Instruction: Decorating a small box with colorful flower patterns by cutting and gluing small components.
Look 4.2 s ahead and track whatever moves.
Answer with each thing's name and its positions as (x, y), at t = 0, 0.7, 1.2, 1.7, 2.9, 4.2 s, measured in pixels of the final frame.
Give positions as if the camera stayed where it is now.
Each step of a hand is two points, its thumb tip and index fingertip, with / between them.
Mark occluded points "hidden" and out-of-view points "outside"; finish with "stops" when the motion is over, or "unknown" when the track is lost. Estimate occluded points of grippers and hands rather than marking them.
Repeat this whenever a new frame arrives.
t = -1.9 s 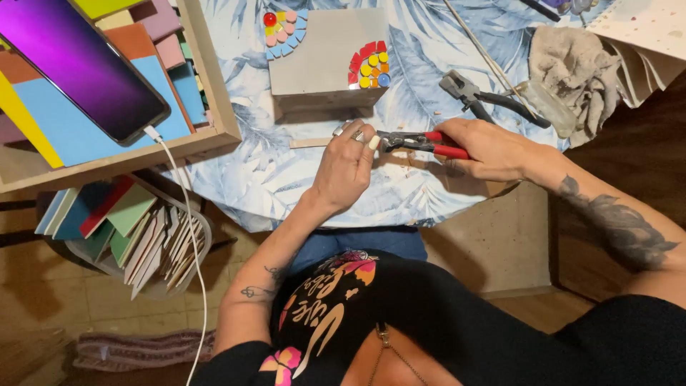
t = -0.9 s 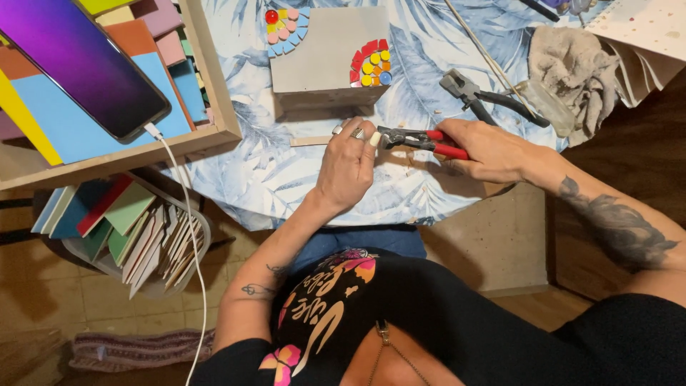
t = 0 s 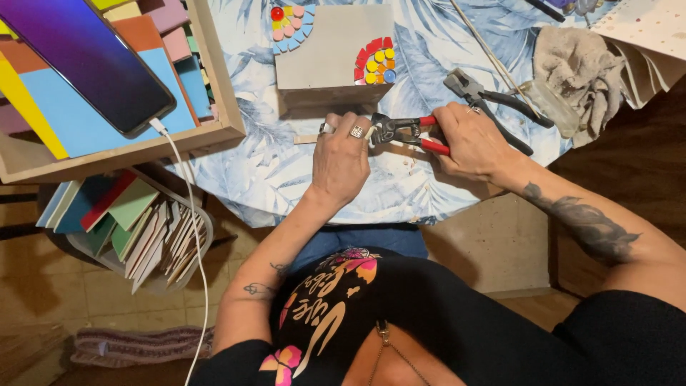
red-handled tile nippers: (411, 131) (430, 129) (446, 125) (465, 120) (462, 106) (466, 119)
tiny red tile sliver: hidden hidden (394, 132) hidden (411, 139) (403, 151)
left hand: (367, 133)/(367, 138) (351, 136)/(349, 135) (386, 143)/(387, 130) (399, 149)/(402, 141) (404, 143)/(400, 140) (396, 141)/(398, 163)
right hand: (429, 145)/(435, 120) (448, 158)/(465, 123) (438, 154)/(474, 126) (427, 148)/(438, 138) (416, 150)/(421, 132) (408, 153)/(425, 133)

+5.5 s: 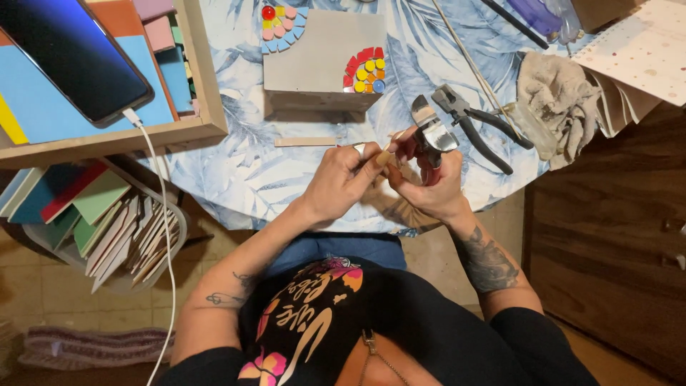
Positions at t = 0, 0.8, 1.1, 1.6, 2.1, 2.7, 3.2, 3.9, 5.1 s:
red-handled tile nippers: (431, 142) (408, 162) (405, 163) (402, 165) (400, 164) (398, 163) (404, 159) (445, 146) (411, 159)
tiny red tile sliver: (388, 153) (365, 148) (368, 149) (369, 152) (366, 152) (366, 152) (366, 153) (378, 166) (372, 145)
left hand: (384, 158)/(378, 181) (357, 149)/(356, 168) (360, 150)/(353, 167) (363, 152)/(350, 169) (359, 152)/(348, 171) (360, 153)/(349, 172) (358, 154)/(351, 174) (374, 156)/(374, 175) (365, 145)/(355, 162)
right hand: (385, 166)/(400, 144) (424, 187)/(419, 159) (423, 187)/(414, 159) (420, 190)/(411, 159) (416, 188)/(410, 160) (415, 189)/(407, 156) (416, 186)/(412, 158) (386, 166)/(403, 150) (426, 183)/(418, 148)

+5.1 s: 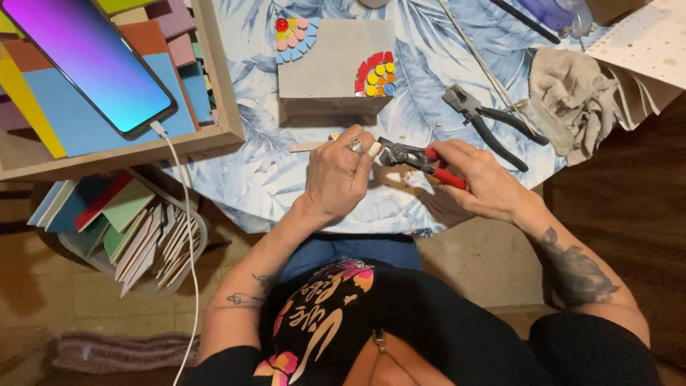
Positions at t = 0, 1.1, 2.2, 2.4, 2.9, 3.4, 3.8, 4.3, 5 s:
tiny red tile sliver: (381, 148) (377, 151) (381, 157) (397, 158) (398, 139) (395, 127) (397, 126) (427, 67) (400, 46)
left hand: (374, 148)/(365, 165) (374, 149)/(361, 167) (377, 152)/(387, 166) (398, 160)/(407, 176) (387, 144)/(385, 177) (382, 126)/(401, 141) (384, 140)/(408, 133) (393, 147)/(417, 129) (334, 134)/(339, 114)
right hand: (437, 184)/(427, 149) (430, 185)/(420, 153) (410, 176)/(449, 135) (410, 179)/(427, 149) (406, 141)/(409, 143) (408, 126)/(407, 128) (406, 123)/(402, 115) (426, 69)/(428, 57) (402, 43)/(402, 42)

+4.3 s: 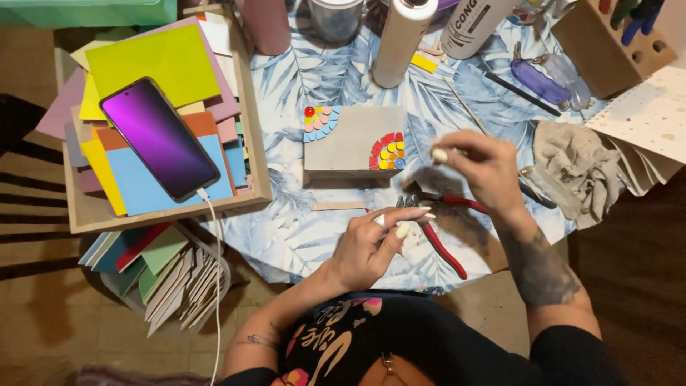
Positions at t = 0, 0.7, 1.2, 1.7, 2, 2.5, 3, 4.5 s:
tiny red tile sliver: (433, 151) (411, 128) (405, 129) (402, 127) stops
left hand: (402, 225)/(423, 208) (352, 208)/(356, 192) (346, 202)/(353, 190) (345, 200)/(351, 188) (356, 183)/(361, 156) (399, 187)/(371, 141) stops
right hand: (432, 152)/(433, 144) (413, 127)/(413, 125) (407, 129)/(407, 128) (406, 126)/(404, 126) (409, 127)/(403, 124) (414, 124)/(402, 122) (415, 126)/(403, 125) (422, 122)/(406, 119)

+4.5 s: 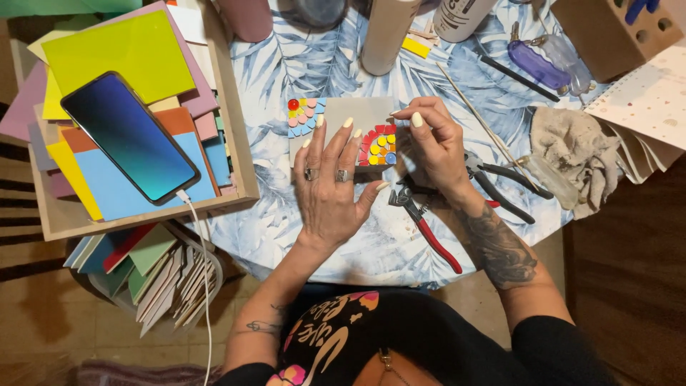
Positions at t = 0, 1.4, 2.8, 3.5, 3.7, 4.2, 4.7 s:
red-handled tile nippers: (420, 209) (420, 209) (420, 209) (435, 200) (493, 184) (454, 193) (432, 210)
small red mosaic tile: (381, 129) (377, 131) (397, 204) (387, 214) (386, 212) (388, 214) (397, 212)
left hand: (389, 183)/(360, 139) (336, 230)/(329, 188) (395, 220)/(393, 214) (382, 215)/(386, 230) (381, 215)/(381, 229) (382, 212)/(388, 226) (390, 210)/(394, 225)
right hand: (414, 117)/(397, 113) (384, 137)/(380, 126) (404, 206)/(406, 184) (436, 232)/(448, 231) (524, 216)/(527, 226) (455, 227)/(468, 196) (452, 242)/(441, 210)

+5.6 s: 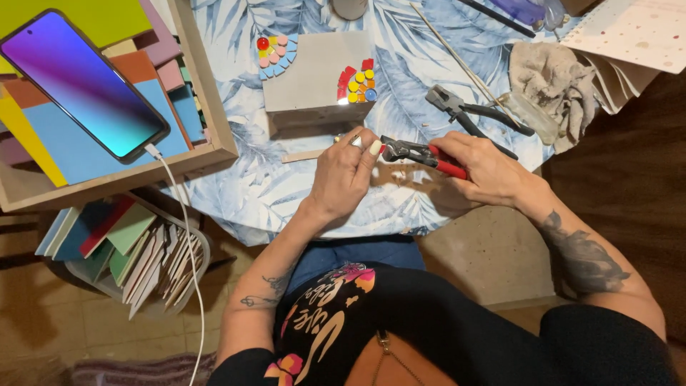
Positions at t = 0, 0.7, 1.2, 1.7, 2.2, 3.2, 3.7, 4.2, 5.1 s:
red-handled tile nippers: (420, 154) (415, 156) (415, 158) (414, 160) (415, 160) (414, 162) (414, 164) (428, 151) (439, 131)
small red mosaic tile: (383, 149) (379, 148) (378, 150) (377, 153) (377, 153) (376, 156) (376, 157) (377, 154) (392, 160)
left hand: (372, 143)/(374, 159) (368, 143)/(371, 159) (368, 144)/(373, 162) (367, 149)/(369, 167) (366, 148)/(367, 167) (368, 151)/(368, 169) (367, 153)/(368, 170) (368, 148)/(370, 168) (377, 157)/(390, 174)
right hand: (443, 175)/(429, 147) (438, 180)/(423, 147) (439, 179)/(424, 155) (439, 181)/(422, 152) (437, 182)/(423, 157) (436, 185)/(421, 163) (436, 182)/(420, 166) (422, 176)/(419, 152) (398, 162)/(411, 151)

